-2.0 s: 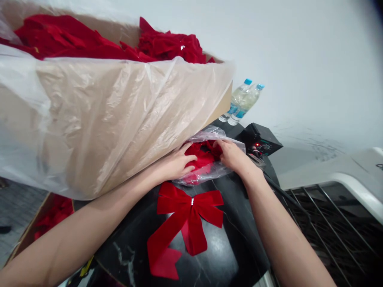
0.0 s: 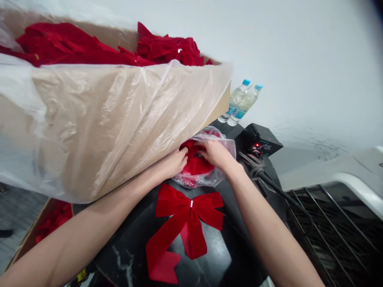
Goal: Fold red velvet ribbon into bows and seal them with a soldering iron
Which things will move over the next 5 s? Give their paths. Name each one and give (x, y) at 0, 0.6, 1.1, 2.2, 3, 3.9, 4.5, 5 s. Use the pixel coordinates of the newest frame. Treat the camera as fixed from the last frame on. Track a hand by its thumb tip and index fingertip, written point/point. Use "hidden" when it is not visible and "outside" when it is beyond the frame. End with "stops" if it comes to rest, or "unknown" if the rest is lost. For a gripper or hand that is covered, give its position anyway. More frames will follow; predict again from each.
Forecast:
clear plastic bag of red ribbon pieces: (202, 161) (201, 162) (201, 162) (202, 161) (205, 162) (202, 151) (201, 156) (201, 156)
right hand: (200, 151)/(193, 145) (198, 149)/(194, 141) (204, 154)/(197, 148) (213, 149)/(211, 150) (219, 154)/(218, 154) (237, 152)/(235, 151) (231, 147)/(231, 146) (227, 145)/(226, 146)

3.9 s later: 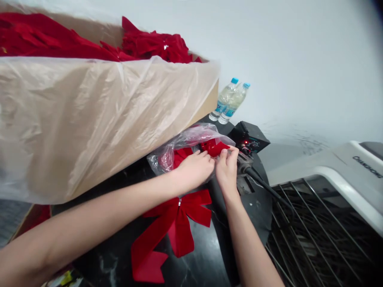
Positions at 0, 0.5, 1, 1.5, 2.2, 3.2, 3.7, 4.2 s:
clear plastic bag of red ribbon pieces: (190, 150) (191, 155) (190, 155) (192, 155) (198, 157) stops
left hand: (206, 169)/(209, 164) (205, 173)/(203, 171) (202, 175)/(204, 169) (203, 174)/(198, 170) (203, 173)/(202, 160) (202, 175)/(198, 164) stops
right hand: (224, 149)/(223, 149) (219, 145)/(219, 144) (214, 143)/(214, 144) (220, 145)/(219, 140) (234, 140)/(231, 137) (217, 144)/(217, 143) (212, 146)/(211, 142) (222, 143)/(218, 138)

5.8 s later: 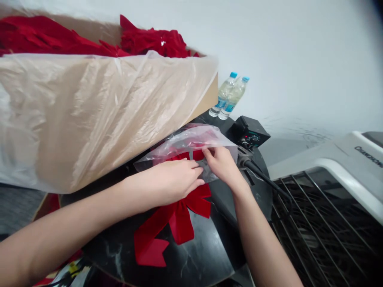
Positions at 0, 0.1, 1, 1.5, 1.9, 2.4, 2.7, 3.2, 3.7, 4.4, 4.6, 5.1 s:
short red velvet strip: (199, 155) (201, 163) (215, 189) (205, 193) (201, 181) (197, 178) (199, 185) (195, 178) (194, 169) (191, 174) (189, 174) (189, 178)
right hand: (204, 148)/(201, 149) (205, 155)/(203, 157) (218, 188)/(219, 182) (213, 195)/(211, 190) (205, 196)/(208, 187) (204, 185)/(205, 175) (208, 187)/(204, 184) (195, 187)/(195, 175) (200, 180)/(204, 172) (193, 177)/(190, 166) (192, 176)/(191, 173) (190, 180)/(190, 178)

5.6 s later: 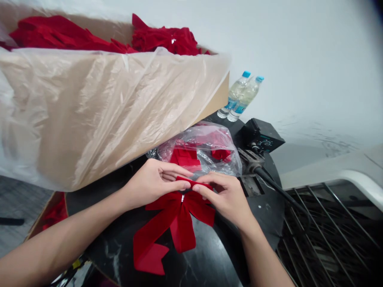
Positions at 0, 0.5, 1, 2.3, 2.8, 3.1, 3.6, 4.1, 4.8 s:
red velvet bow: (183, 200) (183, 200) (183, 200) (183, 200) (182, 202) (185, 199) (179, 205) (172, 215) (184, 187)
short red velvet strip: (193, 183) (193, 180) (194, 183) (185, 231) (175, 249) (177, 233) (179, 232) (195, 263) (199, 222)
left hand: (192, 186)/(194, 176) (189, 182)/(192, 173) (190, 186)/(194, 177) (182, 237)/(179, 233) (162, 211)/(172, 203) (170, 208)/(178, 195) (171, 224)/(169, 215) (157, 273)/(162, 238) (177, 190)/(177, 192)
right hand: (193, 186)/(193, 186) (196, 184)/(198, 181) (192, 190)/(191, 184) (191, 236)/(186, 235) (179, 255)/(183, 255) (180, 238)/(180, 236) (183, 242)/(183, 239) (203, 274)/(203, 274) (206, 242)/(203, 244)

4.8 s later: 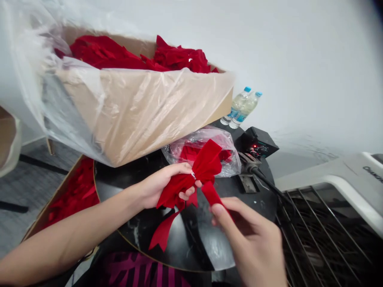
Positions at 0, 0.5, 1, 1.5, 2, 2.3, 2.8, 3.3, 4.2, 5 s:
red velvet bow: (194, 176) (196, 182) (195, 185) (196, 184) (199, 184) (199, 184) (202, 188) (203, 199) (204, 215) (203, 210)
short red velvet strip: (211, 193) (197, 181) (195, 182) (197, 186) (201, 187) (202, 188) (205, 191) (207, 203) (207, 220) (203, 214)
left hand: (194, 172)/(193, 174) (200, 178)/(192, 183) (201, 191)/(191, 187) (198, 184)/(193, 183) (198, 185)/(196, 182) (198, 186)/(197, 182) (201, 192)/(199, 185) (201, 205)/(201, 194) (205, 217)/(198, 203) (200, 222)/(198, 201)
right hand: (216, 204)/(213, 208) (197, 188)/(193, 195) (195, 190)/(192, 199) (200, 194)/(196, 201) (202, 192)/(201, 195) (202, 192)/(202, 200) (207, 196)/(208, 207) (211, 206)/(216, 215) (210, 226)/(215, 228) (205, 219)/(206, 217)

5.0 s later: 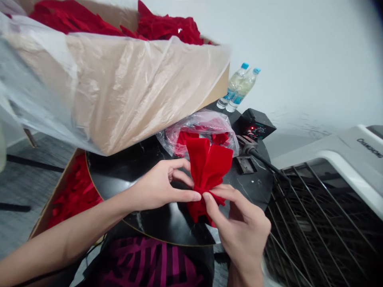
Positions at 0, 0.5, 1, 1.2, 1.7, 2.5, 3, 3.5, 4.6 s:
red velvet bow: (203, 191) (190, 219) (192, 233) (192, 242) (190, 255) (184, 194) (185, 188) (187, 199) (188, 208)
short red velvet strip: (203, 195) (188, 219) (187, 233) (189, 226) (191, 211) (194, 192) (194, 186) (195, 202) (192, 212)
left hand: (200, 202)/(198, 183) (192, 202)/(186, 225) (187, 231)/(193, 228) (191, 232)/(194, 234) (188, 257)/(185, 239) (185, 198)/(178, 192) (188, 184)/(184, 183) (192, 200)/(181, 194) (195, 208)/(183, 204)
right hand: (205, 199)/(207, 197) (212, 245)/(200, 247) (227, 254)/(212, 262) (220, 256)/(205, 284) (224, 268)/outside (213, 244)/(211, 248) (206, 244)/(191, 244) (201, 196)/(202, 199) (185, 215)/(189, 212)

